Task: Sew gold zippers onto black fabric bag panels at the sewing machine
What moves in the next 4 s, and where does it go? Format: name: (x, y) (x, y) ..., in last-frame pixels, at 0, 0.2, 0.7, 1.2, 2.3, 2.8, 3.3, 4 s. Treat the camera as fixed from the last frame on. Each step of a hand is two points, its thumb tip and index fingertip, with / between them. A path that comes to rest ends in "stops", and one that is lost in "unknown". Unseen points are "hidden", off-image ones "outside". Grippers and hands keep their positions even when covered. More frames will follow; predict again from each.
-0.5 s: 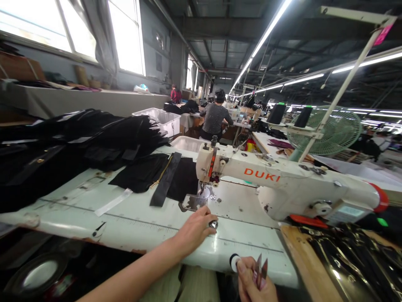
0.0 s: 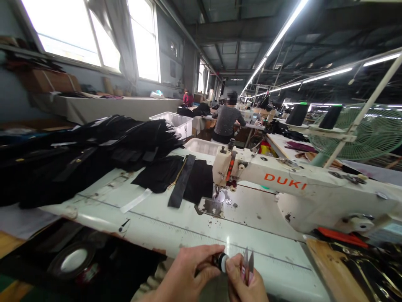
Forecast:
metal bobbin case: (217, 260) (207, 263) outside outside (109, 268) (80, 234) outside outside
silver bobbin with black thread: hidden (210, 264) outside outside (109, 263) hidden hidden hidden
pink thread snips: hidden hidden (210, 266) (231, 267) (266, 237) hidden hidden hidden
gray table drawer: (79, 258) (79, 258) (79, 258) (79, 258) (79, 258) (65, 253) (53, 266) (5, 296)
white lined notepad: hidden hidden hidden hidden hidden hidden (42, 260) (20, 289)
left hand: (224, 270)/(227, 253) (217, 275)/(219, 256) (189, 299)/(180, 288) outside/(191, 296) (101, 272)/(113, 258) (68, 232)/(77, 229) outside outside

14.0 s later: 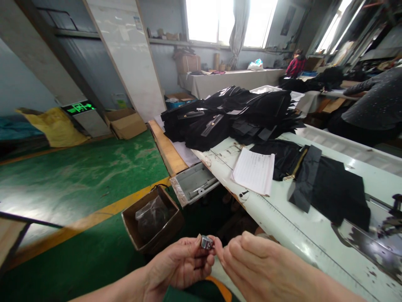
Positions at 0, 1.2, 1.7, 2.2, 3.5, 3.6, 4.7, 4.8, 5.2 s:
metal bobbin case: (207, 243) (173, 247) (153, 223) (160, 205) (157, 203) stops
silver bobbin with black thread: (207, 239) (172, 243) (153, 220) (160, 203) hidden hidden hidden hidden hidden
white lined notepad: (254, 170) (254, 170) (254, 170) (254, 170) (186, 178) (186, 179) (182, 182) (181, 182) (180, 190)
small screwdriver: hidden (234, 227) (230, 215) hidden hidden hidden hidden hidden hidden
left hand: (207, 243)/(215, 242) (165, 246)/(184, 238) (149, 223)/(160, 214) (158, 205)/(164, 196) (160, 202)/(163, 197) (159, 202)/(163, 196) (155, 206)/(160, 201) stops
right hand: (236, 268)/(217, 251) (224, 232)/(231, 246) (230, 219)/(230, 224) (196, 180)/(192, 181) (180, 191)/(184, 182) (180, 191)/(184, 183) unknown

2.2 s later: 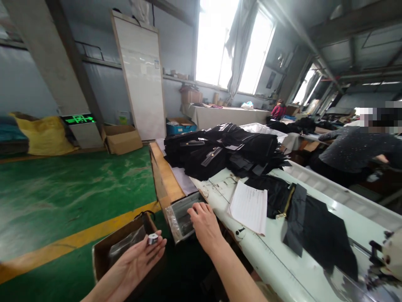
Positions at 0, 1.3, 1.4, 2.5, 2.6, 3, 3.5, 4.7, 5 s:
metal bobbin case: (153, 240) (149, 236) (149, 237) (147, 238) (147, 237) (147, 240) (160, 231) (194, 209) (218, 225)
gray table drawer: (187, 216) (187, 216) (187, 216) (187, 216) (187, 216) (187, 216) (185, 221) (194, 205) (199, 209)
white lined notepad: (249, 206) (183, 209) (183, 209) (179, 213) (178, 213) (176, 223) (180, 216) hidden hidden
left hand: (151, 240)/(158, 229) (152, 235)/(156, 229) (152, 236)/(156, 229) (145, 241)/(152, 235) (145, 240)/(152, 233) (146, 239)/(153, 234) (159, 230)/(163, 225) (190, 211)/(195, 207) unknown
right hand: (194, 212)/(190, 213) (174, 223)/(179, 213) (175, 223)/(180, 214) unknown

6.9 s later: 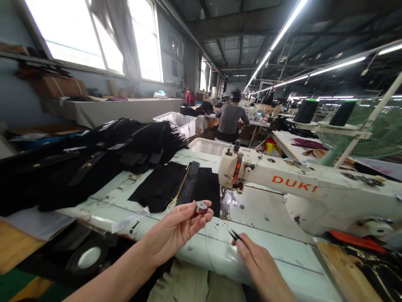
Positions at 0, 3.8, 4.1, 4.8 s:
pink thread snips: (237, 239) (280, 224) hidden hidden
black fabric panel with gold zipper: (180, 187) (180, 187) (180, 187) (171, 223)
right hand: (241, 241)/(235, 249) (288, 229)/(277, 226) unknown

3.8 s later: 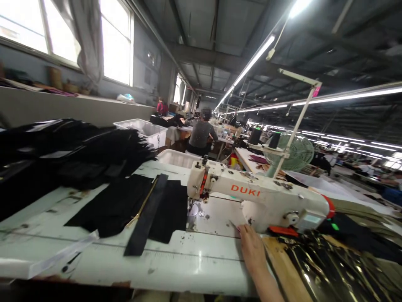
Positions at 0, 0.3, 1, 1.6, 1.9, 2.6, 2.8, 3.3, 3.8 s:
black fabric panel with gold zipper: (139, 210) (139, 210) (133, 243) (169, 260) (181, 259) (178, 268) (169, 240) (130, 251) (127, 247)

